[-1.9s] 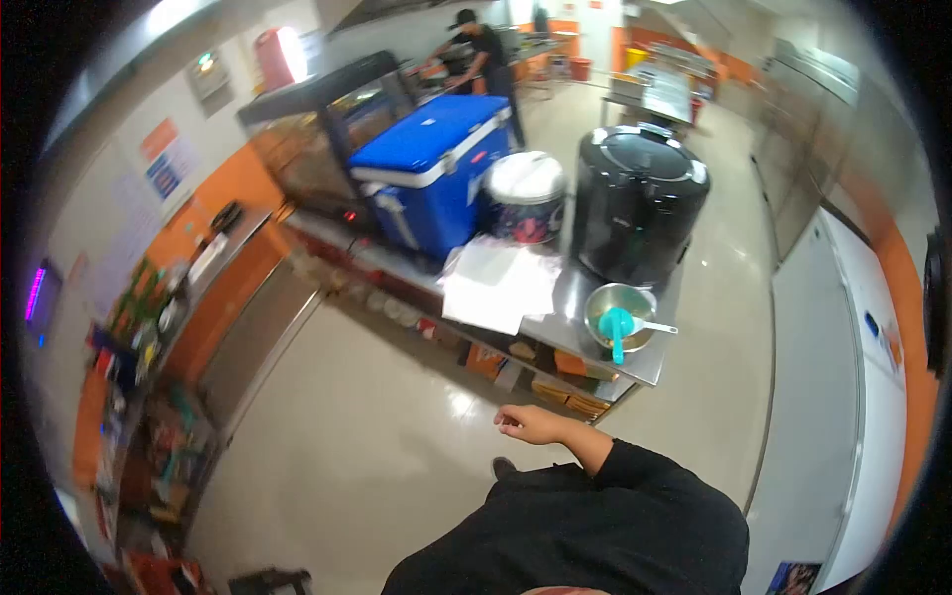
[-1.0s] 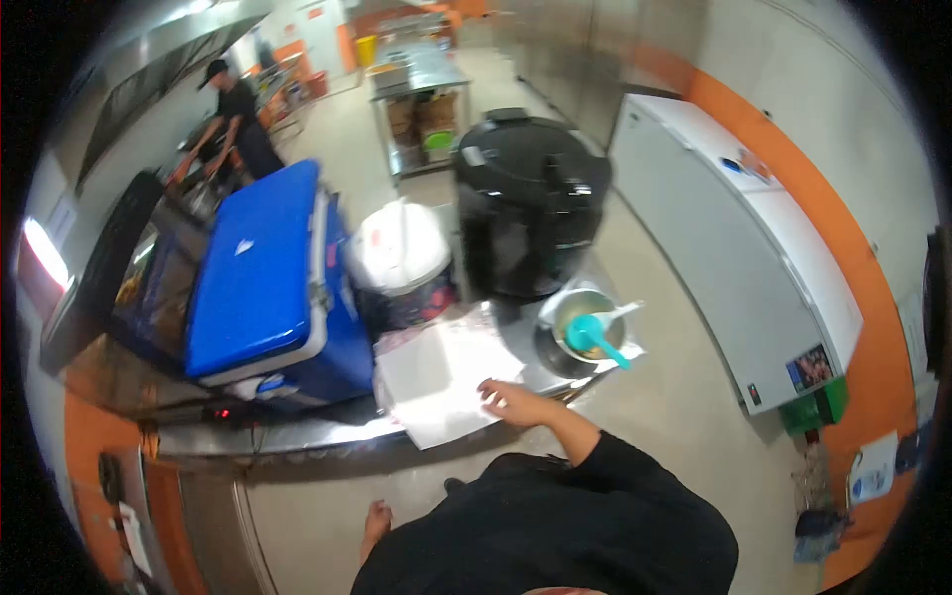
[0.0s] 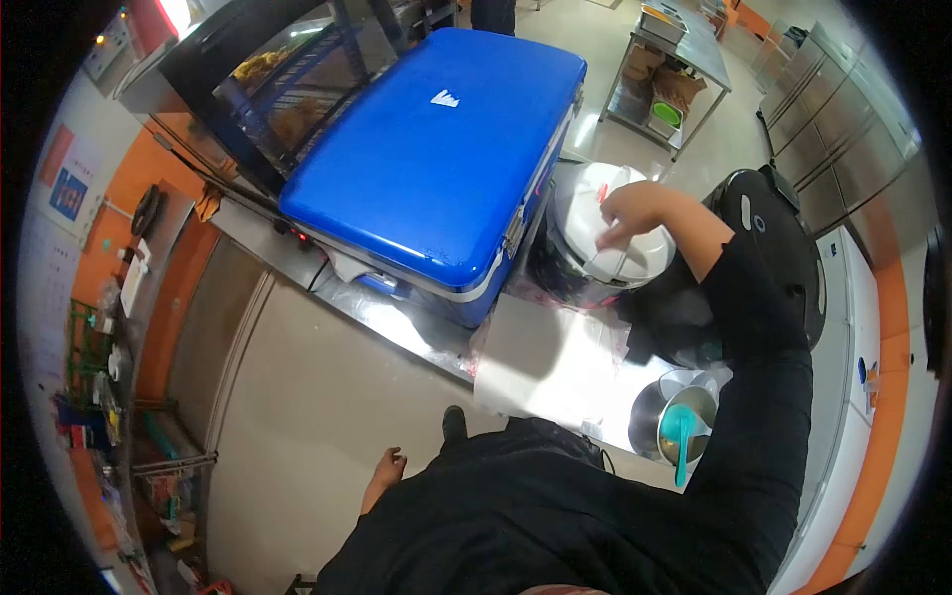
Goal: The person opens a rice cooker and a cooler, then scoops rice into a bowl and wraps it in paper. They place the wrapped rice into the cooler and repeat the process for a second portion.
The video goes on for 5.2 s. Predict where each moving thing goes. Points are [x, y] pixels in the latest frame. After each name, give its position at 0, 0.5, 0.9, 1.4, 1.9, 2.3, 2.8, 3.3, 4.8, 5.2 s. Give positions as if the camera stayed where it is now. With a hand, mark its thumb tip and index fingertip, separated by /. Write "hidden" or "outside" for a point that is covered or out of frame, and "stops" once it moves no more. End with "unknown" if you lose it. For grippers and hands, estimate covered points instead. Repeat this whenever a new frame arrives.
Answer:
white rice cooker lid: [610, 223] [657, 136] [660, 126] stops
blue cooler lid: [439, 152] [439, 152] [439, 152] [432, 150] [315, 102] [387, 142] [439, 137] stops
red-printed wrapping paper sheet: hidden hidden hidden hidden hidden hidden hidden hidden [639, 344] [683, 357]
left hand: [405, 457]/[397, 450] [399, 471]/[395, 468] [398, 473]/[394, 471] [394, 459]/[393, 459] [395, 470]/[395, 470] [395, 449]/[396, 451] [374, 463]/[372, 462] [413, 395]/[415, 391] [491, 404]/[483, 381] [502, 395]/[486, 363]
right hand: [602, 243]/[616, 222] [682, 60]/[663, 94] [684, 54]/[687, 69] [520, 228]/[485, 176] [424, 63]/[411, 3] [460, 80]/[444, 39] [517, 201]/[518, 184] [607, 358]/[622, 354] [652, 347]/[655, 347] [667, 381]/[675, 379]

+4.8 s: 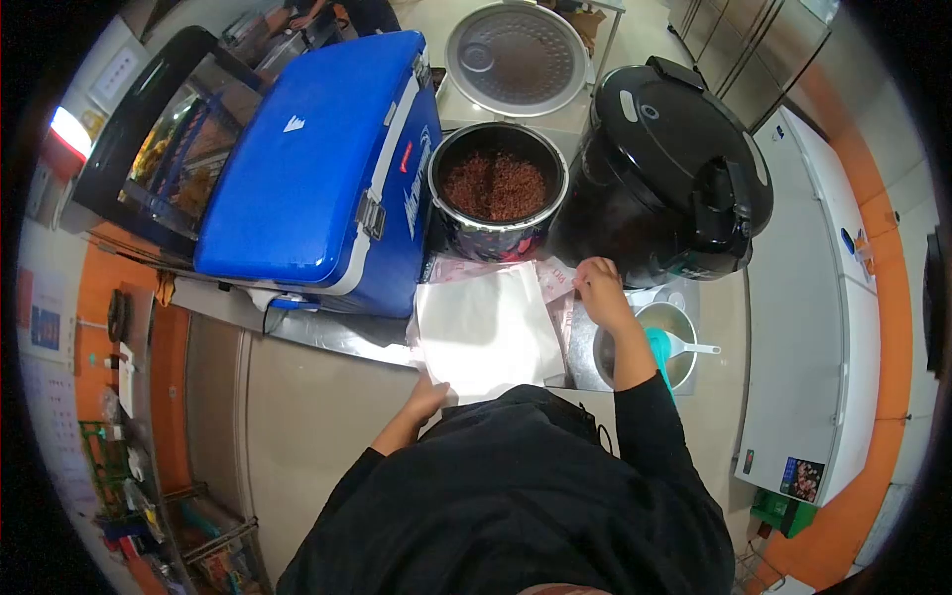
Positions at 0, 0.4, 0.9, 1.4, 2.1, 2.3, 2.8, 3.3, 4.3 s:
red-printed wrapping paper sheet: [553, 278] [577, 272] [504, 329] [498, 323] [495, 326] [492, 325] [500, 313] stops
white rice paddle: hidden hidden hidden [628, 304] [628, 304] [628, 304] [628, 304] [629, 313] [567, 323]
steel pot with teal scoop and white spoon: [654, 344] [654, 344] [654, 344] [654, 344] [654, 344] [654, 344] [641, 354] [655, 370] [647, 368]
left hand: [448, 384]/[436, 364] [452, 372]/[429, 346] [468, 308]/[465, 302] [465, 353]/[459, 313] [449, 369]/[447, 339] [450, 369]/[441, 339] [552, 340]/[561, 309] [645, 318]/[635, 291] [582, 313]/[575, 304]
right hand: [579, 278]/[584, 277] [585, 307]/[591, 302] [493, 410]/[484, 405] [523, 371]/[536, 347] [545, 341]/[561, 324] [635, 329]/[646, 322] [675, 382]/[679, 365] [701, 374]/[702, 360] [670, 306]/[678, 284]

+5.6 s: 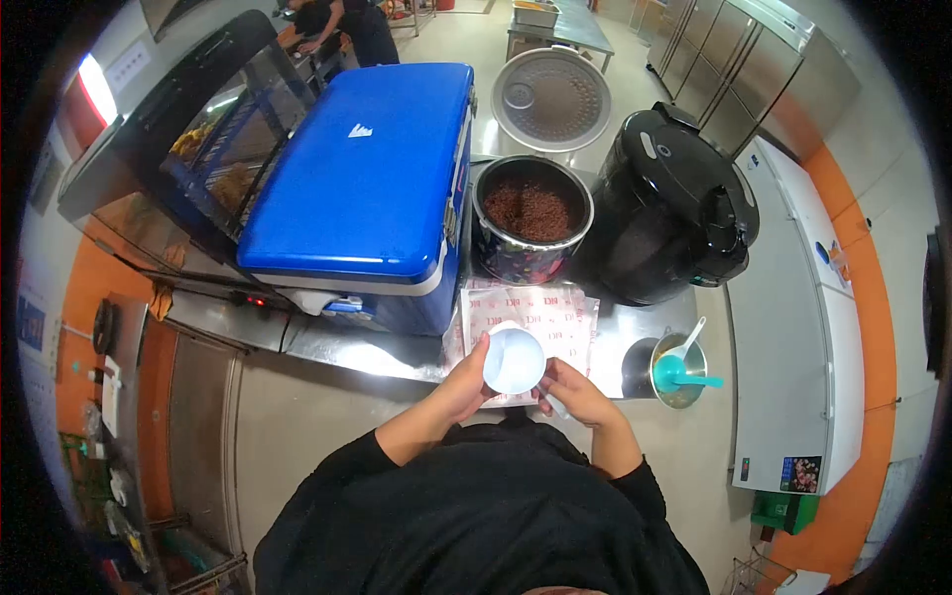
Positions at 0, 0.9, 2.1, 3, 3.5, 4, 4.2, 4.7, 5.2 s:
white rice paddle: [550, 400] hidden [498, 206] [495, 214] [542, 202] [541, 207] [540, 235] [533, 204] [529, 243]
small white bowl: [513, 360] [507, 284] [501, 283] stops
left hand: [483, 333]/[516, 340] [485, 280]/[501, 286] [472, 277]/[496, 285] stops
right hand: [545, 377]/[537, 372] [545, 189]/[547, 191] [524, 200]/[525, 200] [518, 210]/[520, 209] [554, 201]/[556, 204] [555, 206]/[557, 210] [563, 227]/[563, 231] [555, 192]/[556, 194] [541, 229]/[538, 229]

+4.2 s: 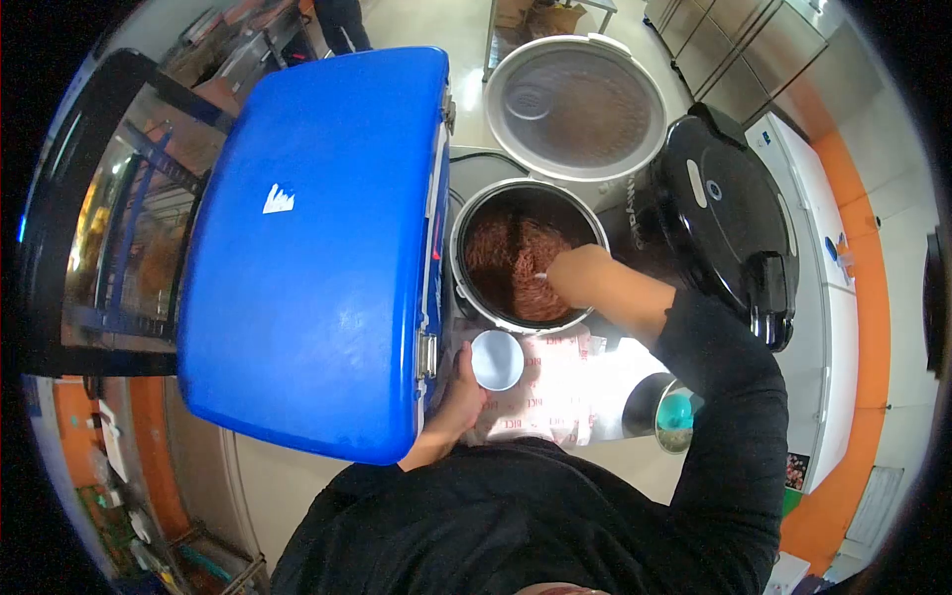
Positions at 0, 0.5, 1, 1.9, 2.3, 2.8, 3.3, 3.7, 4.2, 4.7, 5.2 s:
white rice paddle: [541, 275] [537, 239] [528, 280] [552, 247] [549, 269] [537, 246] [497, 266] [507, 274] [540, 248] [562, 265] [564, 274]
small white bowl: [495, 360] [489, 358] [493, 360] [512, 329] [532, 277] [519, 394] [497, 383] [492, 381] [506, 337] [546, 273] [533, 281]
portion of red rice: hidden hidden hidden [526, 250] [534, 279] [514, 396] [493, 386] [489, 384] [504, 342] [542, 271] [526, 281]
left hand: [463, 345]/[488, 343] [455, 344]/[483, 340] [460, 345]/[485, 341] [475, 330]/[495, 316] [503, 272]/[518, 262] [482, 375]/[518, 371] [462, 369]/[493, 368] [457, 369]/[490, 367] [469, 340]/[493, 324] [519, 265]/[527, 260] [496, 276]/[534, 257]
right hand: [574, 285]/[574, 287] [566, 242]/[567, 242] [545, 280]/[540, 276] [582, 240]/[584, 246] [595, 320]/[595, 310] [570, 237]/[567, 234] [522, 259]/[517, 257] [520, 261]/[526, 263] [575, 241]/[577, 249] [600, 319]/[599, 301] [614, 278]/[618, 284]

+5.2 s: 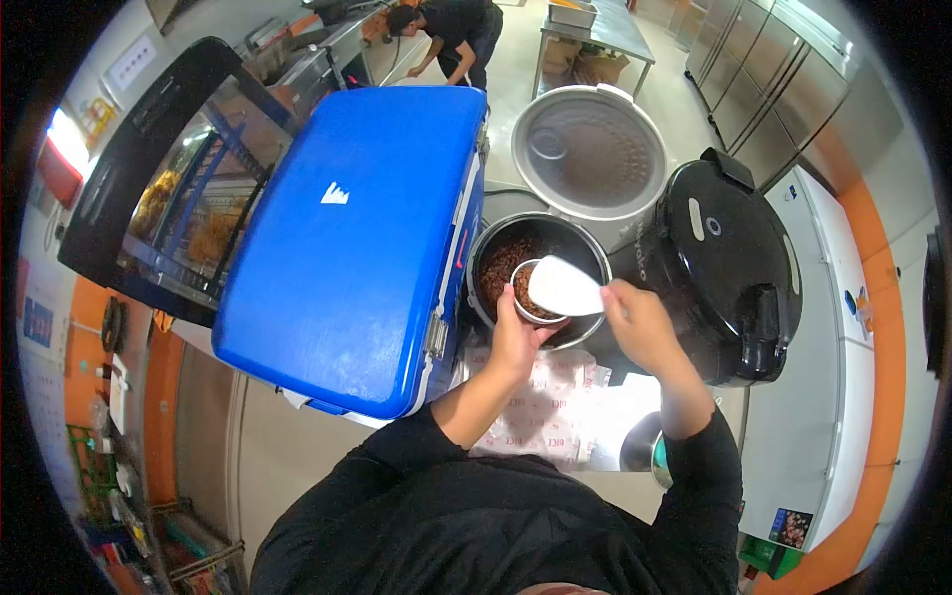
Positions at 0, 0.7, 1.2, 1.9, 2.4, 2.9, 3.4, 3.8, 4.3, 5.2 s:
white rice paddle: [564, 287] [557, 273] [530, 307] [547, 275] [563, 271] [614, 251] [555, 281] [609, 265] [625, 406] [614, 429]
small white bowl: [538, 293] [510, 402] [508, 384] [505, 358] [543, 280] [552, 277] [546, 283] [537, 277] [555, 336] [557, 398]
portion of red rice: [533, 293] [510, 400] [507, 383] [504, 356] [545, 272] [556, 275] [548, 273] [541, 272] [563, 334] [560, 399]
left hand: [506, 284]/[542, 274] [480, 379]/[509, 381] unknown
right hand: [607, 293]/[612, 300] [569, 265]/[572, 265] [534, 302]/[539, 302] [572, 264]/[578, 271] [588, 313]/[592, 295] [641, 280]/[640, 284] [584, 292]/[591, 304] [637, 281]/[624, 304] [626, 422]/[628, 423] [584, 400]/[559, 388]

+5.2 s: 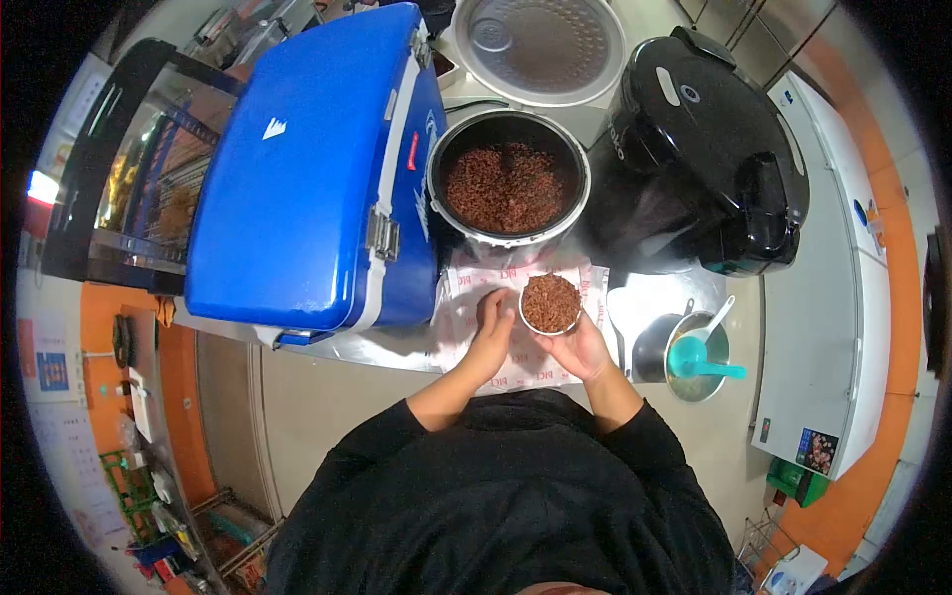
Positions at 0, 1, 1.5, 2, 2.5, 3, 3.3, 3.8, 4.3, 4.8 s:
red-printed wrapping paper sheet: [518, 327] [518, 327] [518, 327] [523, 308] [523, 305] [524, 324] [526, 316] stops
small white bowl: [550, 303] [523, 323] [578, 302] [619, 295] stops
portion of red rice: [550, 302] [534, 319] [526, 327] stops
left hand: [511, 316]/[507, 293] [471, 387]/[502, 378] [480, 380]/[498, 369] [481, 358]/[493, 346] [470, 348]/[480, 340] [465, 382]/[484, 370] [465, 362]/[472, 352] [483, 336]/[481, 320] [521, 374]/[536, 349] [518, 373]/[535, 348]
right hand: [577, 300]/[548, 290] [515, 346]/[525, 310] [564, 316]/[593, 288] [583, 351]/[593, 318] [581, 337]/[585, 343] [579, 374]/[576, 368] [583, 360]/[585, 365] [575, 338]/[581, 347] [569, 278]/[581, 263] [560, 321]/[565, 306]

